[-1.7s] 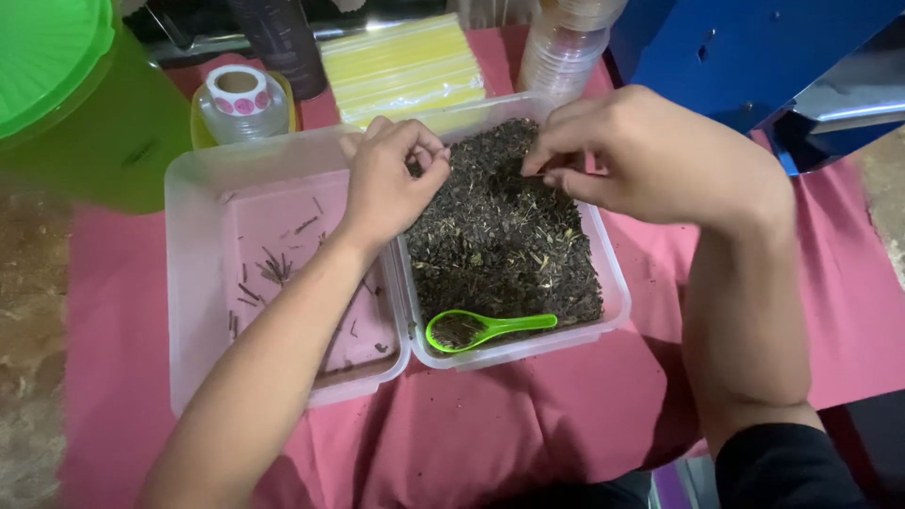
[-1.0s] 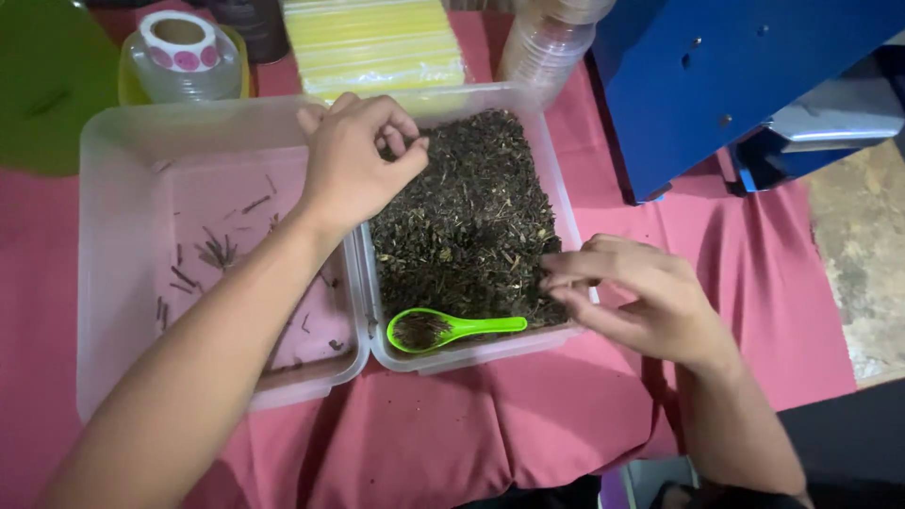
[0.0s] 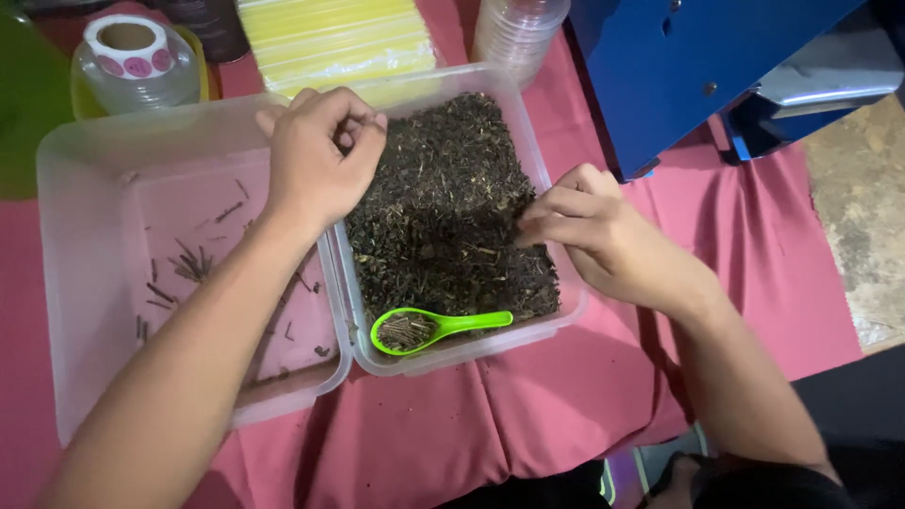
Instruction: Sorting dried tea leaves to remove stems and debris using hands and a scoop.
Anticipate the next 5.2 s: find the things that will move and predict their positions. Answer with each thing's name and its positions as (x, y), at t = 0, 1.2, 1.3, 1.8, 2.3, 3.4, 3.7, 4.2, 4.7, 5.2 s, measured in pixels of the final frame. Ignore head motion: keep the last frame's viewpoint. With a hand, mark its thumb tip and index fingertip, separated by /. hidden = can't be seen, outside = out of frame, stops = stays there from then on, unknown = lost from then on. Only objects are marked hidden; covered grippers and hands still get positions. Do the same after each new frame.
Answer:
right hand: (571, 220)/(520, 247) (486, 228)/(454, 262) (479, 219)/(446, 249) (483, 190)/(443, 196) (545, 250)/(556, 230) (551, 200)/(557, 200) (542, 209)/(556, 191) (547, 211)/(558, 196) (538, 197)/(565, 182) (540, 187)/(572, 186)

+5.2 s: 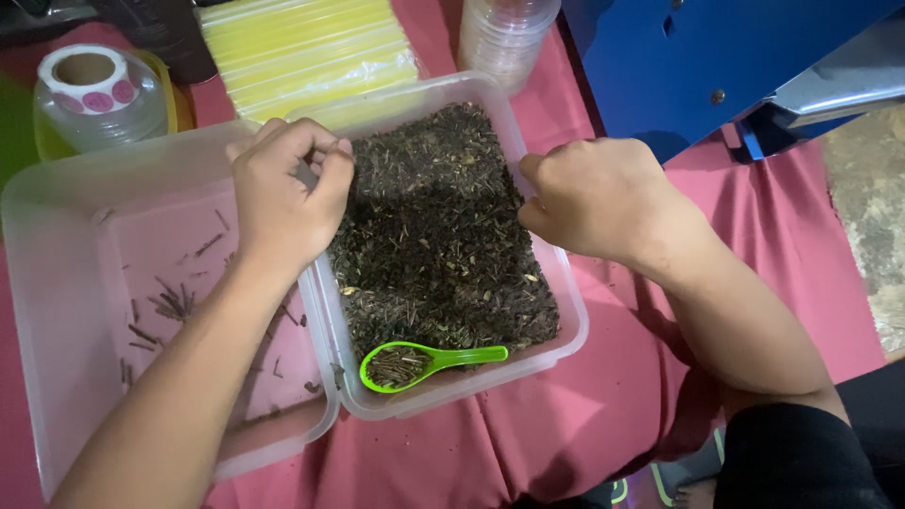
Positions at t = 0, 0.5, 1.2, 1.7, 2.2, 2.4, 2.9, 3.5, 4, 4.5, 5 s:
right hand: (535, 203)/(568, 202) (529, 202)/(568, 197) (526, 214)/(554, 210) (483, 316)/(506, 313) (492, 350)/(509, 346) (502, 354)/(514, 347) (505, 369)/(497, 347) (506, 368)/(509, 357) (499, 332)/(495, 319) (520, 212)/(499, 215) (529, 256)/(538, 252)

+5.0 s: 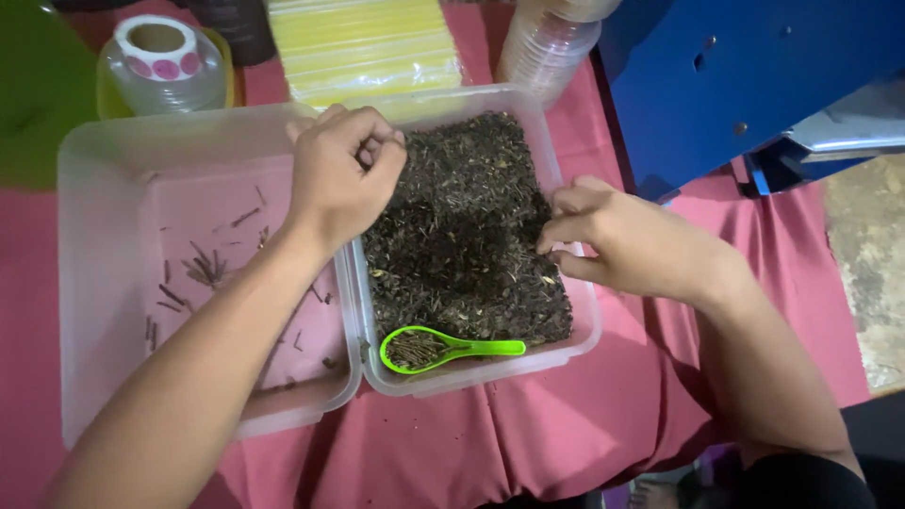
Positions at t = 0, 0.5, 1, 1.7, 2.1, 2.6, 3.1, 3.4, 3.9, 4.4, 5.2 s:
right hand: (553, 260)/(563, 257) (538, 269)/(547, 260) (544, 261)/(549, 257) (550, 261)/(543, 262) (535, 337)/(528, 334) (533, 352)/(528, 357) (520, 348)/(517, 352) (518, 348)/(522, 354) (549, 264)/(541, 258) (537, 258)/(553, 265) (537, 287)/(549, 285)

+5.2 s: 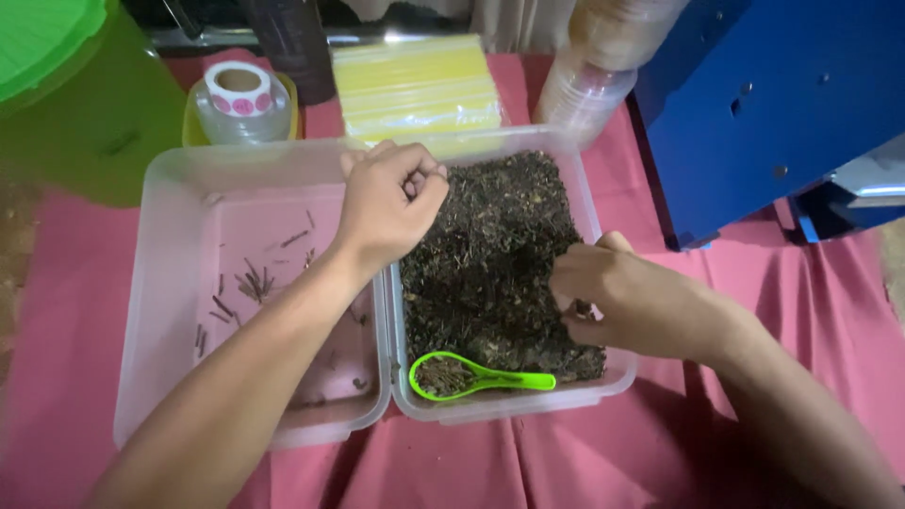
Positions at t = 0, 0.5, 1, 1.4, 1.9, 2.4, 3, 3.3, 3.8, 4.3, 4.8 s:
right hand: (568, 322)/(580, 320) (564, 316)/(580, 313) (567, 338)/(565, 343) (580, 363)/(539, 369) (552, 386)/(589, 391) (522, 388)/(528, 391) (554, 317)/(544, 312) (565, 277)/(557, 271) (529, 282)/(538, 282) (506, 278)/(505, 264) (501, 283)/(514, 279)

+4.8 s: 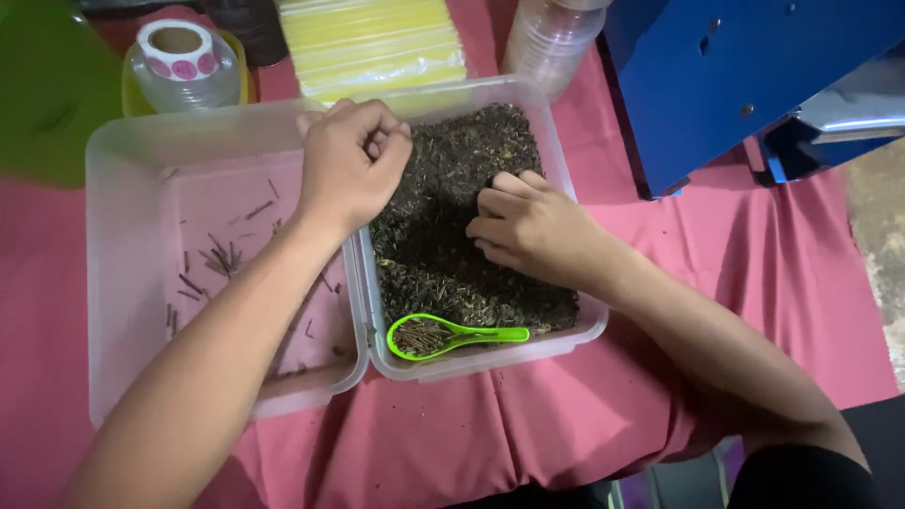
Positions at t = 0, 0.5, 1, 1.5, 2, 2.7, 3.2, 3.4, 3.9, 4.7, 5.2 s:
right hand: (471, 240)/(485, 236) (472, 249)/(484, 246) (511, 330)/(507, 323) (516, 337)/(520, 330) (512, 320)/(531, 326) (501, 243)/(498, 234) (504, 252)/(505, 238) (499, 246)/(502, 239) (509, 247)/(520, 240) (501, 251)/(507, 252) (496, 261)/(509, 255)

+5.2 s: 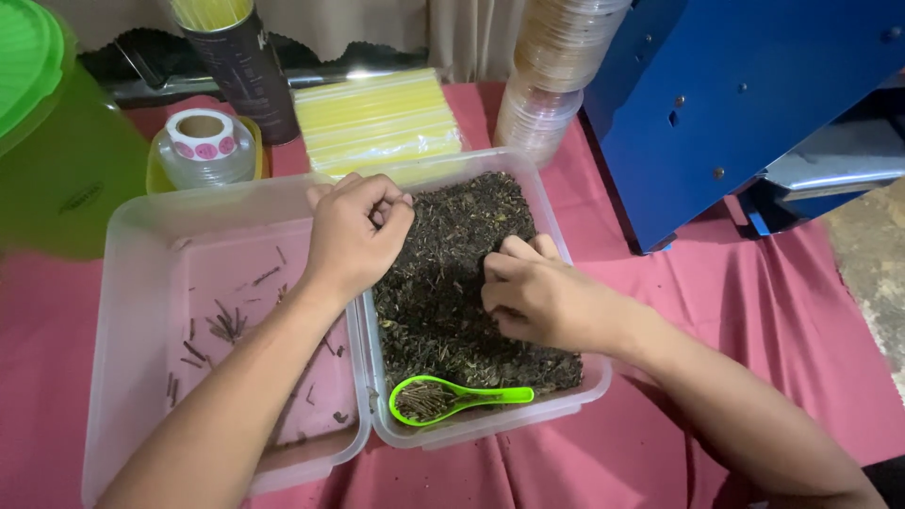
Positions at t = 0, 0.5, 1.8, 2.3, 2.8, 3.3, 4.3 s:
green plastic scoop: (451, 397) (451, 397) (451, 397) (451, 397) (451, 397) (451, 397) (464, 383)
left hand: (409, 200)/(403, 222) (409, 203)/(402, 222) (414, 202)/(402, 220) (412, 203)/(403, 222) (411, 202)/(403, 222) (409, 208)/(403, 221) (431, 224)/(436, 246)
right hand: (497, 321)/(510, 315) (493, 321)/(507, 316) (496, 310)/(503, 306) (488, 310)/(500, 302) (536, 373)/(548, 369) (535, 396)/(550, 388) (527, 382)/(536, 373)

